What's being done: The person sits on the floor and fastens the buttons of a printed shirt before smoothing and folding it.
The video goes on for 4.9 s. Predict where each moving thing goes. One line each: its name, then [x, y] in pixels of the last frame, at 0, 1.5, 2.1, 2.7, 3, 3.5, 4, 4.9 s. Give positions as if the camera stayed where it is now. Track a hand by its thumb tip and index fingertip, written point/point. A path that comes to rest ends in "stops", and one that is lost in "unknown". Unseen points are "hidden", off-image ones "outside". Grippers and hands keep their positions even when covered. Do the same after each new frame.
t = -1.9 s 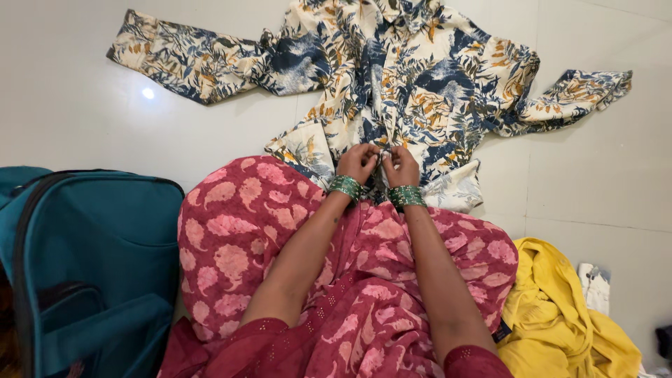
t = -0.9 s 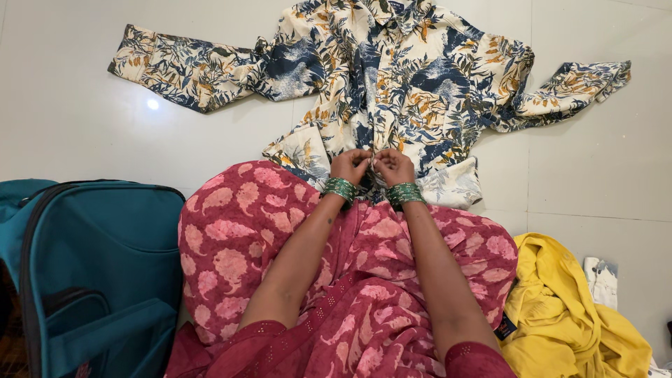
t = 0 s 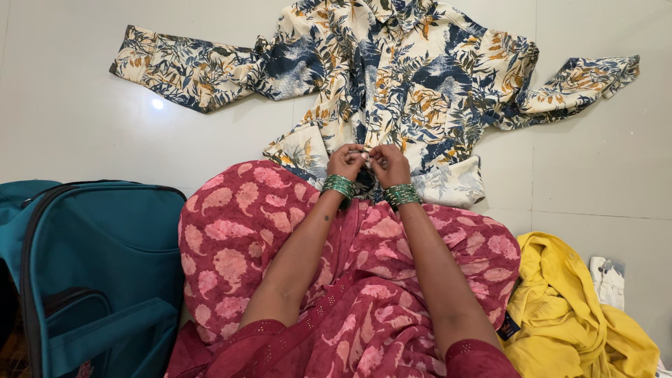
cream and blue leaf-print shirt: [379, 99] [382, 101] [381, 96] [380, 64] [380, 61] [383, 84] [372, 96] [375, 63]
left hand: [366, 154]/[362, 148] [367, 156]/[359, 146] [357, 161]/[356, 149] [371, 143]/[371, 131] [359, 150]/[363, 127] [358, 171]/[366, 151] [361, 230]/[364, 212] [331, 111]/[334, 87]
right hand: [373, 160]/[374, 154] [377, 156]/[376, 151] [394, 141]/[395, 141] [399, 100]/[386, 76] [394, 101]/[392, 83] [396, 179]/[390, 175] [396, 211]/[402, 211] [410, 112]/[397, 87]

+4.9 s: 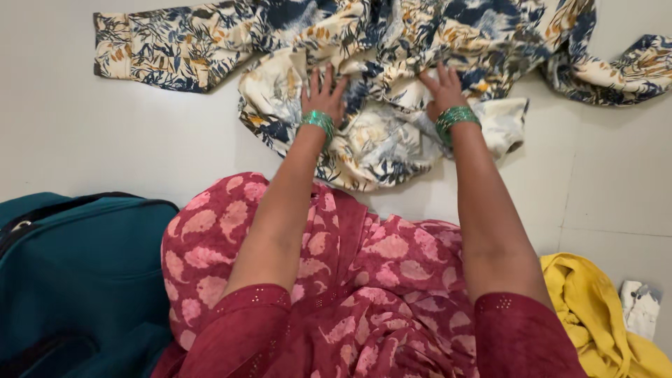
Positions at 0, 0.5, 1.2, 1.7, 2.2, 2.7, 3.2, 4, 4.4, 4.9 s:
cream and blue leaf-print shirt: [395, 47] [392, 61] [394, 73] [392, 77] [395, 73] [393, 77] [398, 72] [397, 78] stops
left hand: [344, 105]/[347, 78] [365, 174]/[374, 143] [325, 203]/[322, 197] [320, 217]/[315, 210] [334, 153]/[337, 149] [364, 221]/[358, 211] [366, 189]/[367, 163] [367, 195]/[378, 175] [375, 196]/[387, 177] [380, 188]/[376, 185]
right hand: [433, 104]/[420, 74] [412, 177]/[409, 157] [461, 216]/[451, 199] [498, 217]/[494, 207] [478, 231]/[473, 225] [453, 207]/[451, 200] [470, 172]/[481, 140] [445, 182]/[458, 155] [404, 220]/[401, 206] [386, 172]/[398, 165]

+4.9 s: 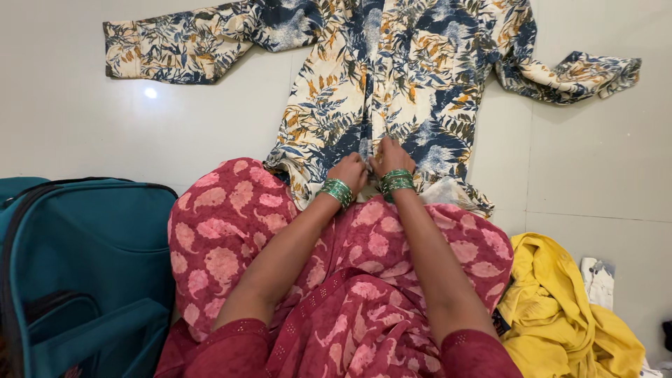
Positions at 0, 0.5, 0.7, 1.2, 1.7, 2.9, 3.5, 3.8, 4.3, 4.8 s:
left hand: [365, 174]/[362, 172] [367, 157]/[375, 138] [371, 158]/[376, 143] [371, 148]/[371, 144] [373, 146]/[375, 142] [372, 144]/[372, 141] [370, 144]/[371, 141] [375, 143]/[370, 141] [370, 142]/[367, 141] [368, 143]/[365, 143]
right hand: [371, 159]/[382, 151] [383, 150]/[385, 145] [386, 149]/[387, 145] [377, 149]/[382, 147] [386, 149]/[387, 147] [380, 148]/[384, 143] stops

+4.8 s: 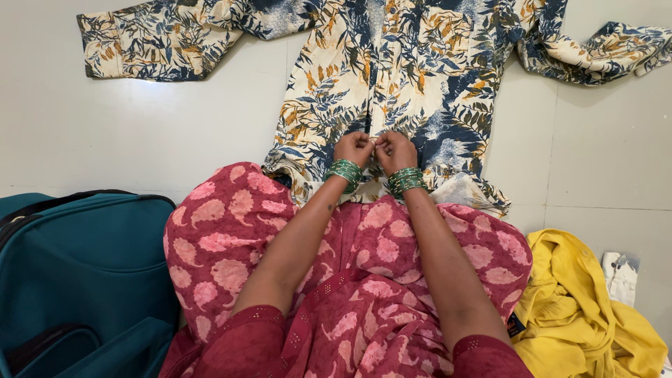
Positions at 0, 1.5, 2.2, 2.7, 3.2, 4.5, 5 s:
cream and blue leaf-print shirt: [386, 55] [383, 54] [380, 53] [380, 72] [383, 73] [386, 81] [383, 82]
left hand: [372, 142]/[368, 140] [370, 138]/[365, 132] [370, 164]/[368, 152] [354, 188]/[355, 179] [360, 192]/[363, 191] [366, 209]/[365, 205] [368, 213]/[373, 204]
right hand: [379, 146]/[380, 142] [379, 140]/[379, 136] [371, 146]/[375, 140] [387, 178]/[390, 171] [384, 194]/[389, 186] [382, 195]/[382, 188] [388, 190]/[386, 182]

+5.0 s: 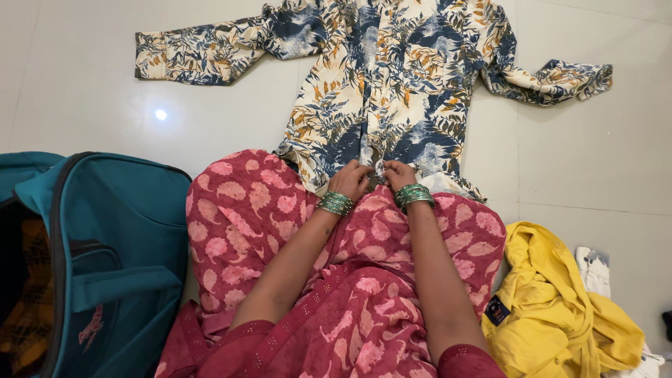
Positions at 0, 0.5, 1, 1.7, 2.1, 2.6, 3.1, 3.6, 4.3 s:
left hand: [366, 178]/[371, 171] [368, 176]/[373, 167] [368, 178]/[372, 164] [368, 171]/[370, 168] [368, 171]/[371, 168] [369, 171]/[368, 164] [368, 167]/[367, 163] [367, 169]/[366, 165] [365, 164]/[362, 159]
right hand: [384, 171]/[382, 165] [383, 169]/[382, 165] [384, 167]/[382, 164] [381, 167]/[382, 168] [378, 172]/[382, 168] [376, 169]/[381, 163] [378, 170]/[377, 166] [373, 172]/[375, 171] [369, 168]/[372, 164]

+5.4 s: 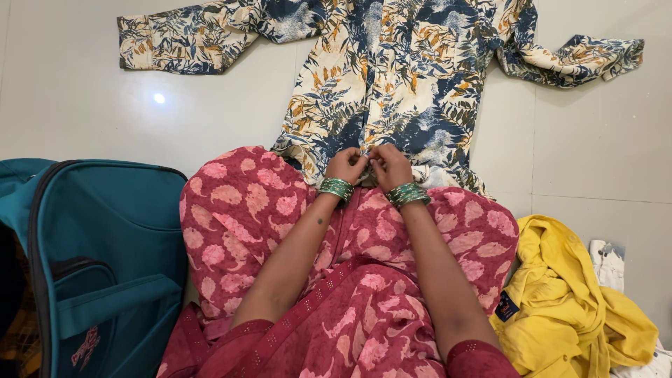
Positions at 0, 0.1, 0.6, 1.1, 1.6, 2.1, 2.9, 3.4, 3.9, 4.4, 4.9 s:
cream and blue leaf-print shirt: [383, 62] [383, 62] [384, 61] [384, 58] [383, 56] [376, 49] [378, 37] [368, 42] [372, 57] stops
left hand: [366, 156]/[363, 157] [365, 157]/[361, 158] [370, 156]/[366, 155] [371, 155]/[365, 155] [353, 144]/[355, 139] [342, 122]/[345, 91] [329, 148]/[314, 125] [333, 147]/[335, 135] [339, 168]/[349, 157] [336, 188]/[329, 163] [352, 173]/[348, 128]
right hand: [373, 161]/[374, 155] [373, 162]/[373, 156] [383, 159]/[382, 155] [381, 156]/[384, 151] [399, 132]/[397, 120] [390, 125]/[375, 96] [403, 103]/[404, 78] [379, 155]/[377, 139] [381, 182]/[380, 181] [402, 173]/[408, 146] [424, 151]/[447, 116]

